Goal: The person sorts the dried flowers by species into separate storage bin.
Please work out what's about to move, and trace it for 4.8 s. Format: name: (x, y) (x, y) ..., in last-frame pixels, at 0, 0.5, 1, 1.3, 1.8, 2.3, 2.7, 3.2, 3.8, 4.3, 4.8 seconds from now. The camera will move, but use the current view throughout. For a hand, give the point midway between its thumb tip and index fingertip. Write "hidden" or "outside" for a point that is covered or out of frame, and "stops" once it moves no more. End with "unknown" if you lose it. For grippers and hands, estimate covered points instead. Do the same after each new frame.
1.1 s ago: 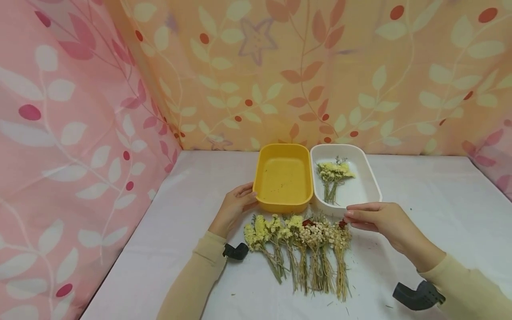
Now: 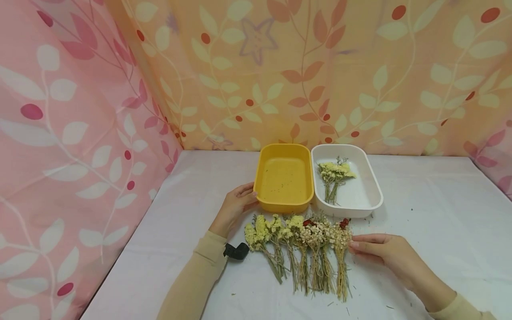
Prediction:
right hand: (350, 244) (352, 253) (350, 260) (348, 262) (342, 261) (341, 258) (340, 259) (337, 258) (337, 257) (342, 257) (346, 256)

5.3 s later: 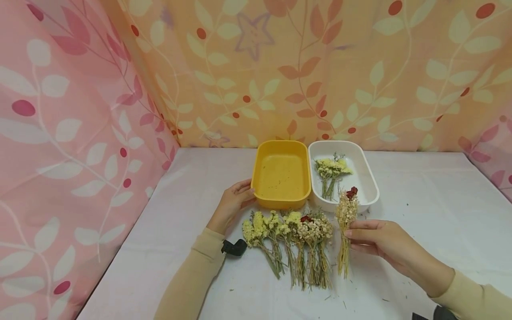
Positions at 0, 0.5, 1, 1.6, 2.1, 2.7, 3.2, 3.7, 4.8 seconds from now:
cream and red dried flower bunch: (345, 225) (339, 206) (323, 191) (292, 171) (277, 166) (273, 165) (270, 168) (268, 172) (267, 179)
right hand: (344, 232) (340, 210) (321, 195) (293, 172) (277, 167) (271, 165) (270, 170) (268, 175) (267, 179)

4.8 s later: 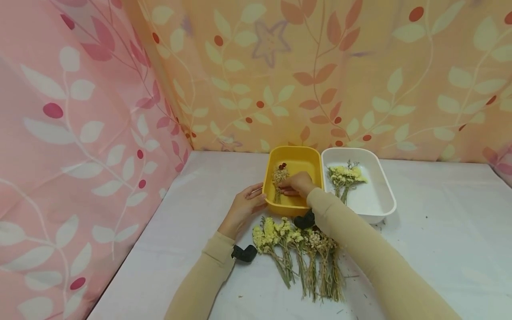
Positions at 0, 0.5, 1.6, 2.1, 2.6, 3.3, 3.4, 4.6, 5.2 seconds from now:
right hand: (279, 184) (279, 176) (309, 196) (324, 217) (333, 236) (336, 253) (334, 255) (329, 266) (324, 265)

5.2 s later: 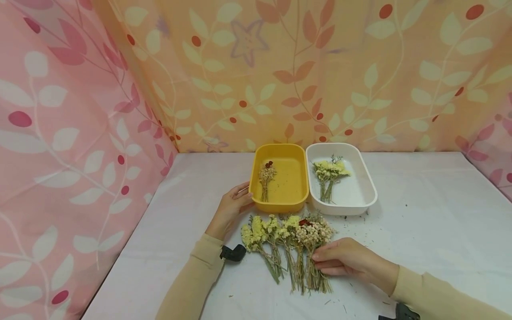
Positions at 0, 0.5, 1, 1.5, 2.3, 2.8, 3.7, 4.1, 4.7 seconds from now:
cream and red dried flower bunch: (310, 248) (309, 248) (309, 246) (313, 247) (311, 227) (303, 218) (291, 192) (286, 182) (281, 175)
right hand: (311, 259) (308, 259) (308, 256) (312, 259) (309, 236) (301, 226) (288, 197) (283, 186) (278, 176)

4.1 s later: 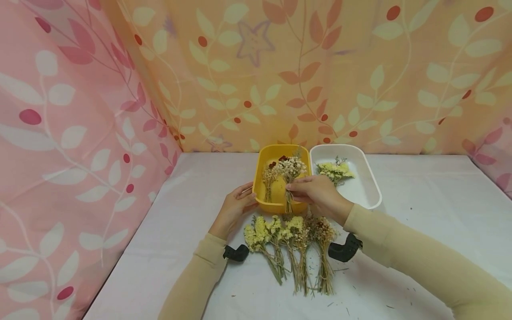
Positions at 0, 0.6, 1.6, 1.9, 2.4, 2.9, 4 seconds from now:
cream and red dried flower bunch: (289, 183) (284, 175) (278, 176) (278, 178) (278, 181) stops
right hand: (287, 186) (282, 177) (275, 177) (275, 180) (276, 182) stops

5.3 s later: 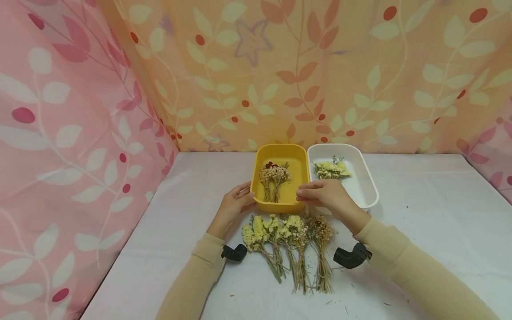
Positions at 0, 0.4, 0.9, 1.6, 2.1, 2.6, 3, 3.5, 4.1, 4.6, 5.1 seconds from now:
cream and red dried flower bunch: (322, 252) (322, 252) (322, 252) (322, 252) (322, 252) (321, 251) (320, 250) (324, 252) (334, 249) (334, 241) (330, 233)
right hand: (297, 191) (311, 206) (325, 224) (328, 249) (324, 254) (319, 253) (318, 253) (322, 252) (331, 251) (330, 244) (326, 236)

